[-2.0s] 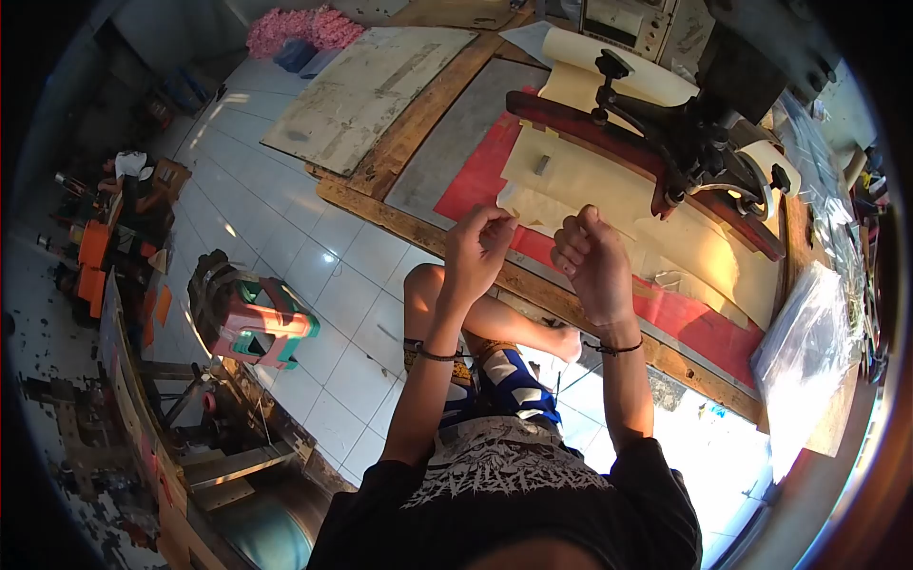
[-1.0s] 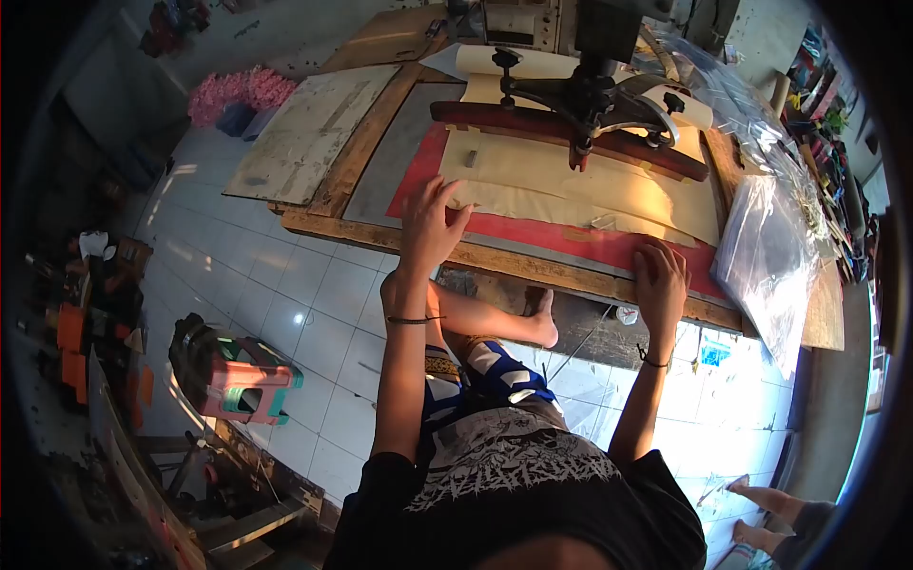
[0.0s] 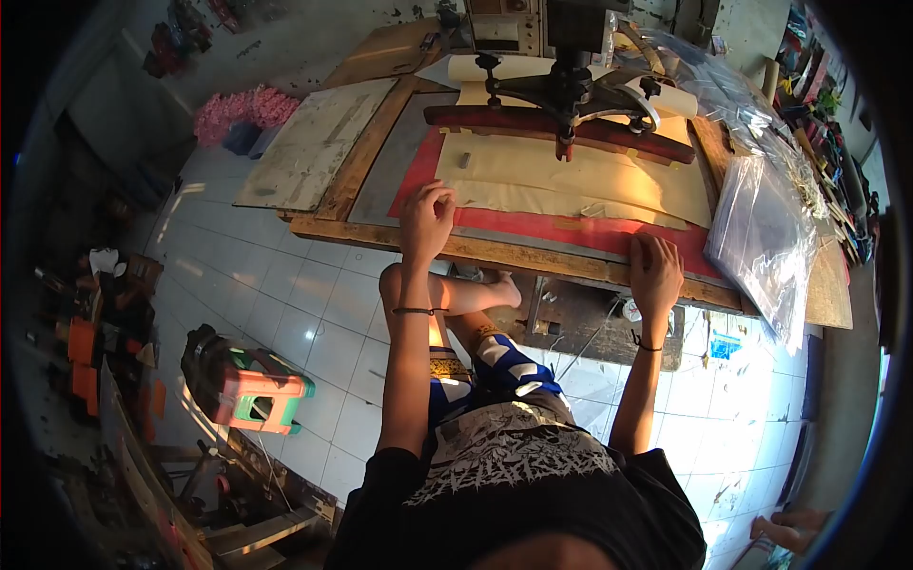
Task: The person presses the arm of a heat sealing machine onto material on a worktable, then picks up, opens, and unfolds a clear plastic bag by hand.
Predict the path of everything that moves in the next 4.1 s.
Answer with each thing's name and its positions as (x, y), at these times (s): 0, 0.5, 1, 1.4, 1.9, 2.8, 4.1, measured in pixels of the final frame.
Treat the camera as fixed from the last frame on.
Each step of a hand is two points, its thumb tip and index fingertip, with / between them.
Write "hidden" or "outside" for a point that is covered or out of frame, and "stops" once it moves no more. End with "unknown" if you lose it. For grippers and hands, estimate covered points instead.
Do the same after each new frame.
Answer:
left hand: (451, 199)/(449, 191) (444, 195)/(443, 192) (445, 193)/(443, 191) (447, 193)/(444, 192) (452, 196)/(448, 194) (452, 201)/(450, 200) (428, 95)/(429, 117)
right hand: (639, 242)/(642, 237) (640, 240)/(642, 235) (642, 239)/(644, 238) (648, 244)/(652, 262) (648, 248)/(651, 268) (654, 246)/(656, 269) (685, 135)/(680, 152)

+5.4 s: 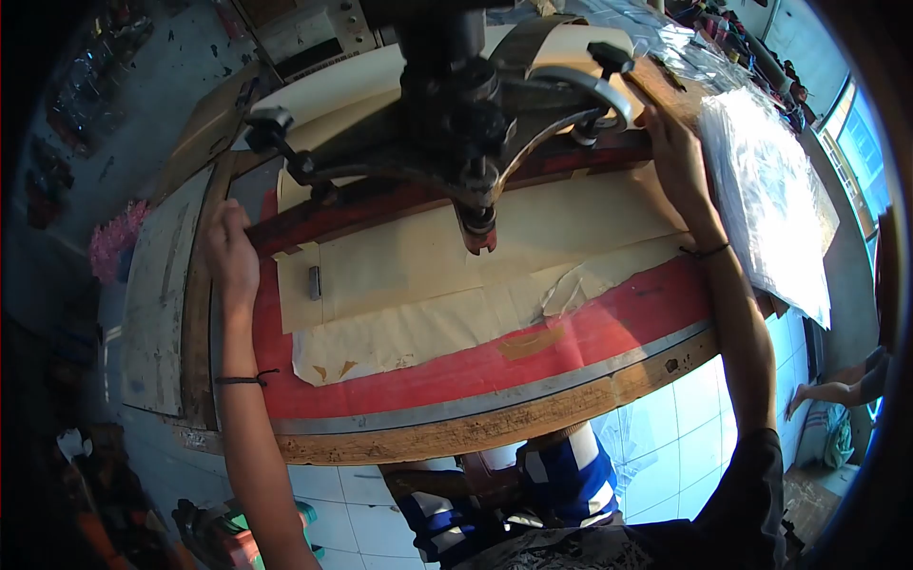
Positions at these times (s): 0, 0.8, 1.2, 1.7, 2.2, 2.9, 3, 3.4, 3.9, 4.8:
red sealing bar of the heat press arm: (454, 185) (457, 186) (457, 174) (461, 182) (458, 183) (462, 174) (463, 176) (463, 170) (458, 174) (456, 160)
left hand: (227, 198)/(236, 232) (257, 203)/(277, 209) (251, 197)/(270, 200) (252, 201)/(262, 217) (212, 205)/(279, 215) (190, 208)/(244, 170) (191, 209)/(246, 171) (257, 209)/(269, 189) (273, 246)/(269, 217) (272, 245)/(271, 217)
right hand: (650, 110)/(644, 123) (657, 119)/(650, 127) (668, 114)/(656, 124) (656, 161)/(650, 130) (647, 161)/(653, 113) (655, 161)/(672, 105) (653, 153)/(666, 105) (635, 142)/(638, 114) (625, 155)/(633, 127) (626, 151)/(637, 117)

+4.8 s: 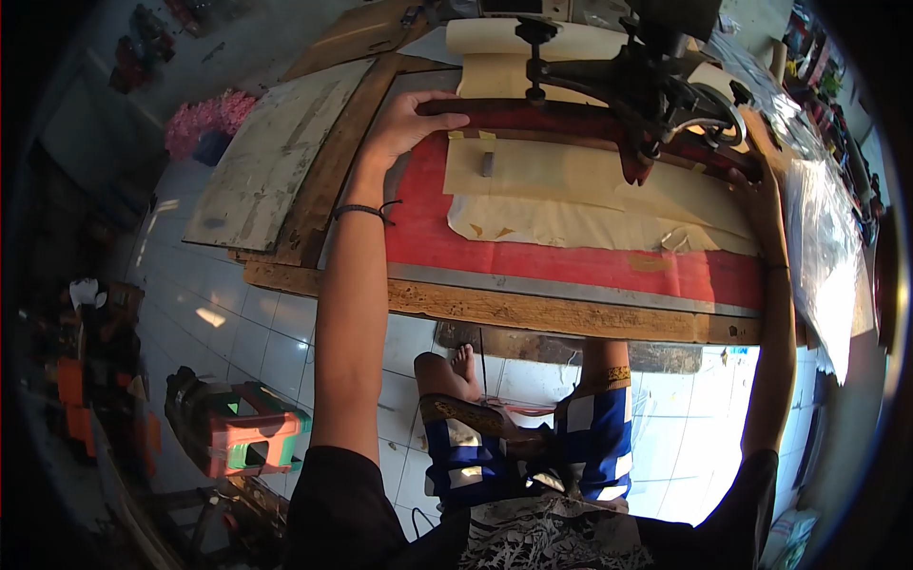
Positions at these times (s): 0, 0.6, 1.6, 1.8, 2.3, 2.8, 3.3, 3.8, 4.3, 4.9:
clear plastic bag: (823, 249) (823, 249) (823, 249) (823, 249) (823, 249) (834, 271) (830, 262) (824, 256) hidden (582, 404)
left hand: (465, 120)/(460, 103) (456, 143)/(453, 125) (417, 116)/(409, 112) (404, 106)/(396, 109) (407, 111)/(404, 111) (411, 117)/(409, 116) (417, 117)/(414, 115) (424, 116)/(418, 115) (392, 90)/(387, 95) (494, 448)/(501, 409)
right hand: (731, 169)/(744, 148) (732, 170)/(744, 151) (733, 174)/(761, 154) (728, 205)/(764, 181) (807, 278)/(804, 250) (805, 296)/(813, 273) (818, 294)/(820, 288) (838, 281)/(832, 285) unknown

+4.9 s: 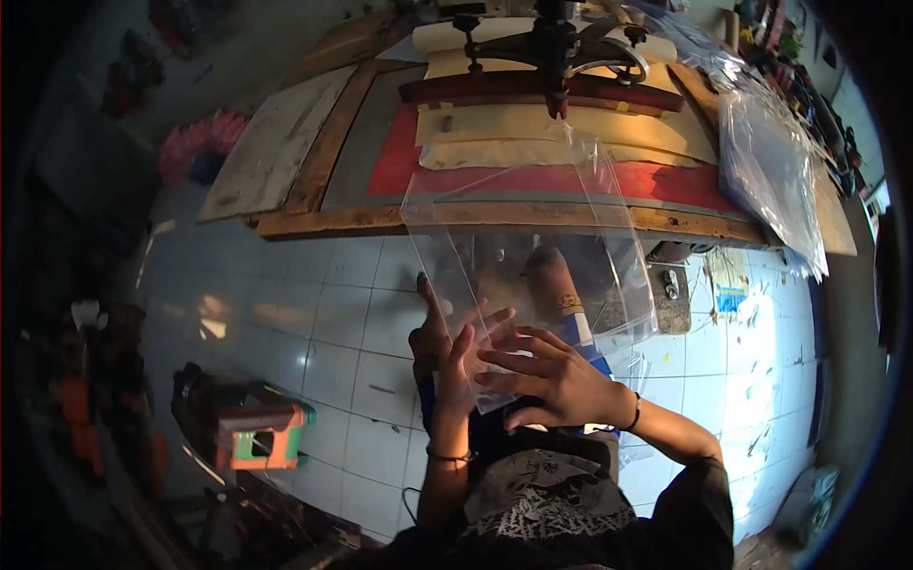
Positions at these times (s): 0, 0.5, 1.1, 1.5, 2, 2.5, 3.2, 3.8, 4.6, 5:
clear plastic bag: (531, 264) (546, 274) (590, 241) (543, 272) (512, 283) (502, 279) (510, 327) (558, 350) (555, 361) (556, 368)
left hand: (467, 327)/(473, 303) (472, 313)/(448, 289) (551, 188)/(532, 189) (463, 238)/(450, 243) (414, 267)/(402, 276) (412, 281)/(409, 285) (424, 312)/(416, 300) (502, 331)/(487, 271) (523, 379)/(524, 297) (531, 361)/(522, 309)
right hand: (505, 427)/(483, 382) (579, 178)/(600, 140) (638, 179)/(644, 162) (636, 310)/(636, 283) (596, 302)/(611, 283) (601, 301)/(599, 296) (654, 372)/(643, 336) (536, 367)/(507, 327) (514, 404)/(488, 332) (518, 389)/(493, 325)

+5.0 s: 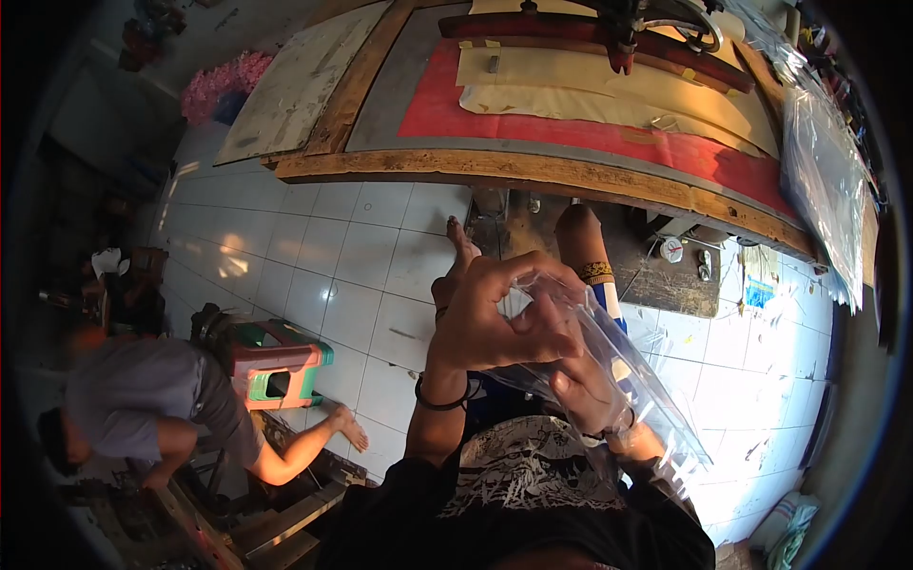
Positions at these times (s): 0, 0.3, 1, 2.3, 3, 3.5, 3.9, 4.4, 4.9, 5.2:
clear plastic bag: (599, 368) (609, 378) (599, 362) (607, 359) (598, 351) (577, 363) (573, 338) (587, 347) (580, 369) (579, 369)
left hand: (574, 359)/(570, 291) (571, 381)/(589, 303) (577, 357)/(569, 289) (561, 329)/(554, 277) (556, 306)/(549, 266) (546, 313)/(525, 288) (537, 285)/(522, 274) (522, 270)/(497, 274) (534, 306)/(532, 272) (527, 306)/(513, 290)
right hand: (553, 383)/(533, 302) (551, 405)/(517, 308) (604, 371)/(527, 298) (611, 325)/(524, 284) (581, 328)/(532, 295) (572, 332)/(529, 303) (577, 315)/(521, 296) (582, 310)/(514, 283) (575, 356)/(557, 266) (585, 353)/(550, 270)

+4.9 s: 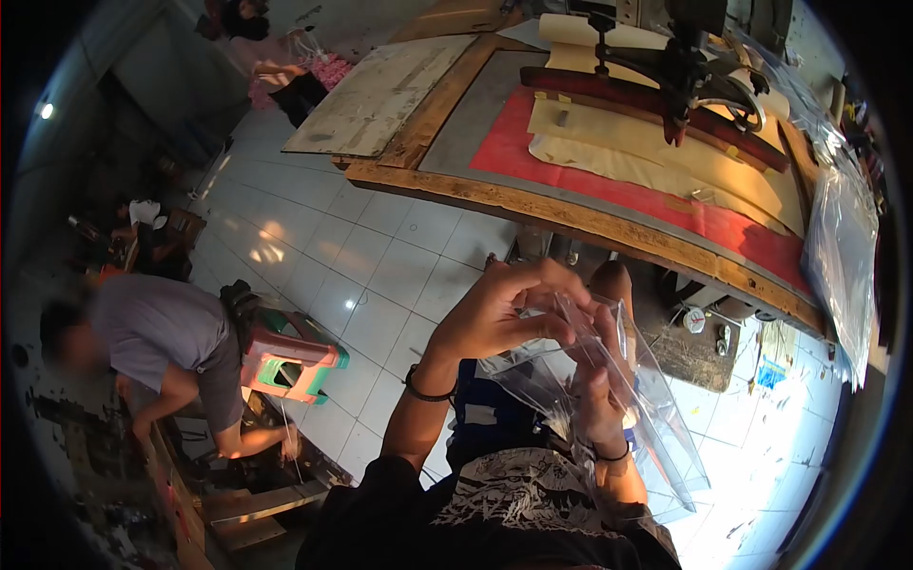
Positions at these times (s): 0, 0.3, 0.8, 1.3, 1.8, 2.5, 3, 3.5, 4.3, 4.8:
clear plastic bag: (599, 392) (599, 390) (614, 388) (621, 395) (694, 384) (703, 399) (680, 406) (689, 404) (741, 388) (783, 333)
left hand: (571, 331)/(575, 303) (567, 328)/(558, 313) (575, 323)/(575, 291) (595, 347)/(620, 306) (659, 334)/(687, 277) (655, 319)/(666, 307) (628, 331)/(636, 326) (648, 329)/(655, 321) (689, 400)/(698, 353) (686, 463)/(708, 429)
right hand: (598, 378)/(593, 304) (607, 375)/(587, 306) (618, 387)/(599, 310) (626, 404)/(597, 301) (653, 351)/(643, 287) (628, 350)/(617, 301) (618, 366)/(598, 319) (651, 365)/(629, 311) (754, 366)/(736, 292) (837, 302)/(790, 229)

